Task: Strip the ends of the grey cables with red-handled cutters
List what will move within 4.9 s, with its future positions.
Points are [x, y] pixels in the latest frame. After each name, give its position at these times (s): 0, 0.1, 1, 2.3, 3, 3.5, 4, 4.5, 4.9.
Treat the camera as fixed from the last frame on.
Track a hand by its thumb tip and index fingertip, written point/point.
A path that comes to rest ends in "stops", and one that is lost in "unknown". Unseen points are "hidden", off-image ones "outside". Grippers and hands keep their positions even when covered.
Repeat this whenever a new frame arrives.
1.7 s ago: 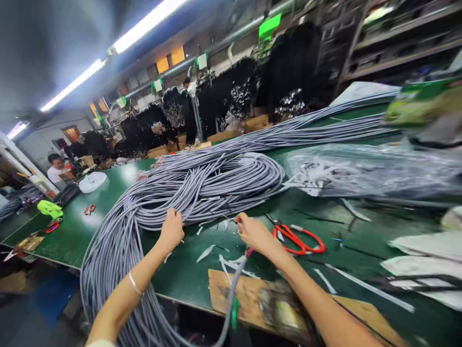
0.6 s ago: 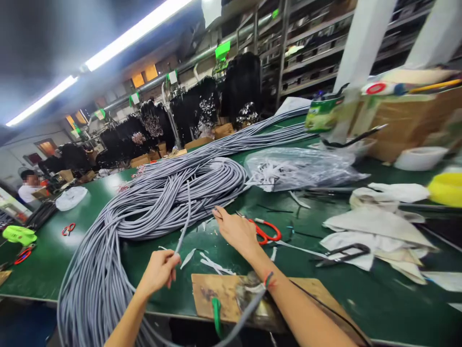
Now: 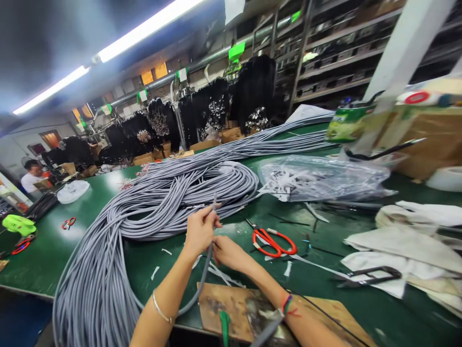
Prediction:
grey cable: [207, 262] [207, 259] [208, 228] [208, 228] [205, 223] [208, 228] [212, 226] [214, 261] [215, 260]
thin black stick: hidden hidden hidden [241, 233] hidden hidden [244, 228] [241, 213] [247, 221]
right hand: [208, 240]/[211, 253] [214, 234]/[213, 244] [223, 214]/[225, 218] [223, 221]/[223, 230] [226, 219]/[223, 226] [226, 226]/[223, 233] [230, 217]/[224, 221] [231, 216]/[232, 226] [223, 225]/[229, 227]

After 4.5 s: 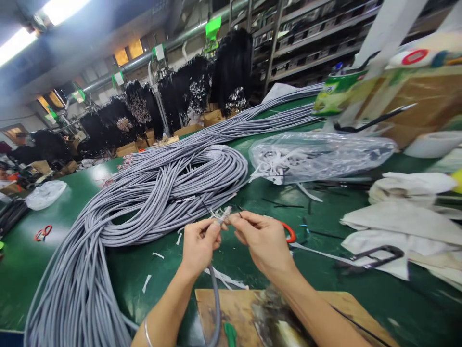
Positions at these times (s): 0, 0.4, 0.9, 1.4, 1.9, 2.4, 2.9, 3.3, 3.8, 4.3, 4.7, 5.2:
grey cable: [213, 275] [215, 276] [214, 271] [215, 275] [218, 273] [213, 269] [215, 245] [218, 280] [202, 290] [199, 286] [201, 288] [199, 279]
thin black stick: [240, 210] [250, 221] [245, 219] [263, 223] [242, 224] hidden hidden hidden hidden hidden hidden hidden
left hand: [225, 220]/[230, 232] [231, 229]/[225, 242] [226, 225]/[226, 238] [224, 227]/[222, 240] [218, 219]/[228, 239] [216, 217]/[213, 229] [222, 233]/[228, 219] [225, 231]/[236, 233] [217, 229]/[233, 228] [205, 219]/[213, 214] [211, 222]/[221, 218] [216, 228]/[228, 226]
right hand: [229, 215]/[230, 226] [221, 230]/[227, 229] [223, 215]/[227, 224] [223, 225]/[223, 206] [219, 218]/[225, 213] [219, 229]/[213, 232] [229, 216]/[227, 214] [226, 215]/[225, 220] [219, 216]/[234, 233] [218, 221]/[216, 235] [219, 222]/[220, 238] [220, 221]/[222, 228]

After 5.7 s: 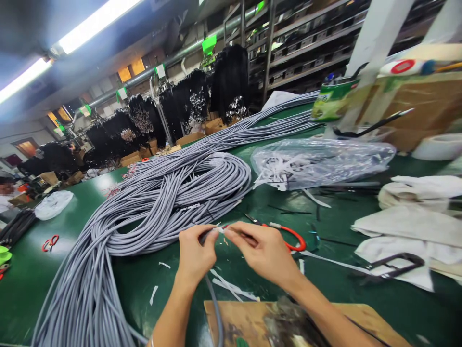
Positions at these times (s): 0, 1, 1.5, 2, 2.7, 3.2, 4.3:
red-handled cutters: [289, 238] [289, 238] [259, 232] [236, 234] [227, 243] [239, 234] [234, 248]
grey cable: [209, 285] [212, 287] [216, 276] [203, 267] [209, 273] [215, 284] [206, 279]
left hand: [215, 232]/[224, 231] [219, 235]/[224, 245] [211, 225]/[216, 224] [198, 218]/[205, 224] [209, 222]/[213, 233] [223, 232]/[223, 233] [204, 225]/[203, 233]
right hand: [225, 232]/[226, 241] [228, 233]/[224, 243] [257, 232]/[254, 232] [226, 222]/[228, 219] [221, 228]/[232, 243] [216, 223]/[231, 227] [211, 233]/[228, 240]

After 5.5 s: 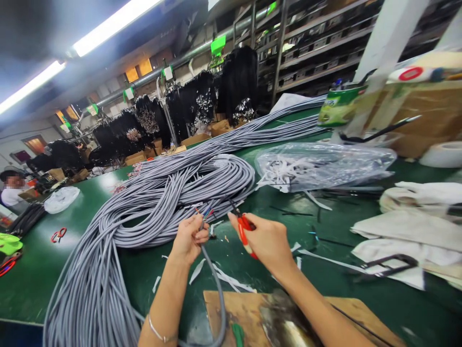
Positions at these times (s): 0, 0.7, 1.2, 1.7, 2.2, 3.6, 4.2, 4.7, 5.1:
red-handled cutters: [244, 229] [270, 242] stops
grey cable: hidden [158, 221] [155, 250] [211, 283] [210, 268] [187, 287] [191, 293] [188, 304] [192, 290]
left hand: [206, 213]/[204, 219] [163, 226]/[163, 222] [148, 258]/[149, 262] [192, 253]/[191, 266] [209, 222]/[208, 224] [204, 228]/[211, 223] [211, 232]/[217, 229] [208, 234]/[214, 231] [205, 234]/[209, 233]
right hand: [227, 212]/[239, 233] [210, 247]/[206, 244] [208, 229]/[201, 216] [211, 263]/[196, 267] [215, 224]/[210, 227] [223, 225]/[220, 233] [218, 228]/[220, 245] [215, 233]/[214, 243] [224, 224]/[228, 237]

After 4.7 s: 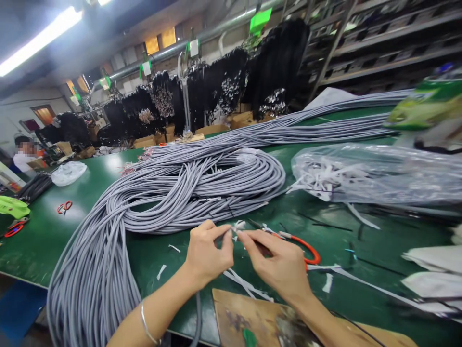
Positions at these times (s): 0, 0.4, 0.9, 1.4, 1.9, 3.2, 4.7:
grey cable: [199, 299] [202, 283] [205, 292] [201, 286] [212, 290] [213, 282] [203, 287]
left hand: [229, 231]/[236, 227] [224, 229]/[227, 228] [230, 232]/[231, 229] [224, 235]/[225, 232] [237, 238]/[236, 234] [233, 232]/[229, 233] [227, 237]/[229, 239]
right hand: [241, 231]/[235, 241] [254, 223]/[252, 236] [242, 231]/[241, 241] [239, 246]/[236, 258] [238, 234]/[234, 235] [242, 232]/[237, 243] [294, 218]/[289, 227]

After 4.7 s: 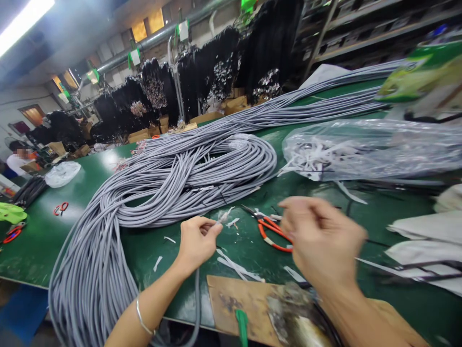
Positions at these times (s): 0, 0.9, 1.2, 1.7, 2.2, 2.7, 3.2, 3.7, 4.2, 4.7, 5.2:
grey cable: [198, 280] [209, 280] [213, 282] [217, 277] [205, 276] [202, 274] [231, 258] [211, 267] [209, 262] [205, 267] [205, 282]
thin black stick: hidden [249, 221] [243, 222] [244, 212] [244, 203] [253, 235] [255, 208] [253, 229] [254, 235] [255, 237] [261, 234]
left hand: [218, 228]/[221, 230] [238, 229]/[233, 242] [240, 236]/[230, 254] [231, 226]/[229, 242] [226, 225]/[225, 239] [224, 221]/[225, 233] [260, 253]/[263, 275] [233, 230]/[227, 246] [227, 222]/[224, 237] [204, 211]/[209, 223] [231, 231]/[233, 226]
right hand: [277, 204]/[274, 213] [237, 220]/[239, 230] [233, 234]/[221, 227] [228, 225]/[238, 235] [231, 208]/[237, 218] [229, 221]/[224, 232] [242, 204]/[244, 220] [228, 222]/[224, 222] [226, 225]/[226, 236] [228, 227]/[226, 235] [237, 223]/[235, 237]

